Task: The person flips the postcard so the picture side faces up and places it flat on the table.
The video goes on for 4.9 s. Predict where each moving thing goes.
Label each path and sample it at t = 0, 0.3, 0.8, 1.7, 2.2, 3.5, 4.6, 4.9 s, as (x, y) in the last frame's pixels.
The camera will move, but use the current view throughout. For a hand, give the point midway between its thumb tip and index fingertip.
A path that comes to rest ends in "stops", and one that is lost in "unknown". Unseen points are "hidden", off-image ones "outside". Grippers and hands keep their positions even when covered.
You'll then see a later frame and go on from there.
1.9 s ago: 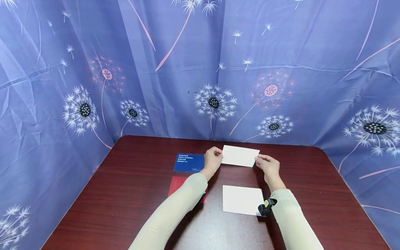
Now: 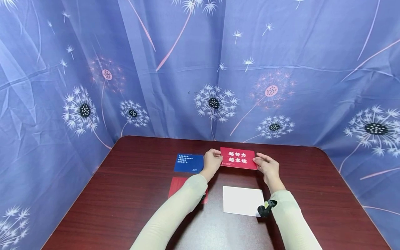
red postcard with white Chinese text and white back: (238, 158) (238, 159) (237, 163) (237, 166) stops
left hand: (224, 155) (224, 155) (225, 160) (225, 164) (224, 165) (229, 169) (229, 192) (229, 192)
right hand: (258, 156) (258, 157) (256, 162) (254, 166) (254, 167) (263, 174) (266, 194) (263, 195)

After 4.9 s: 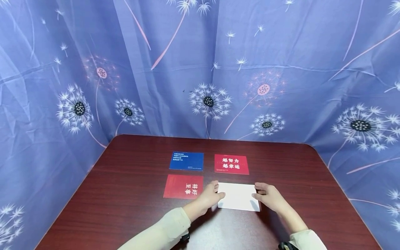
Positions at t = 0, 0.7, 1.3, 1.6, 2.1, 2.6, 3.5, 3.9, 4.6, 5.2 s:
blue postcard with white Chinese text and white back: (238, 197) (240, 195) (239, 191) (239, 190) (238, 188) (239, 184) (239, 180) (239, 179) (238, 178) (237, 182)
left hand: (224, 188) (222, 187) (221, 182) (221, 181) (221, 180) (221, 181) (222, 178) stops
right hand: (256, 190) (257, 188) (258, 187) (259, 186) (259, 186) (260, 182) stops

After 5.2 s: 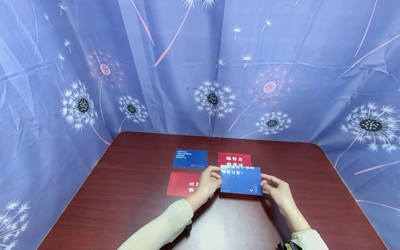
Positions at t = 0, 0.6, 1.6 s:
blue postcard with white Chinese text and white back: (241, 181) (240, 186) (240, 190)
right hand: (264, 180) (260, 186) (260, 191)

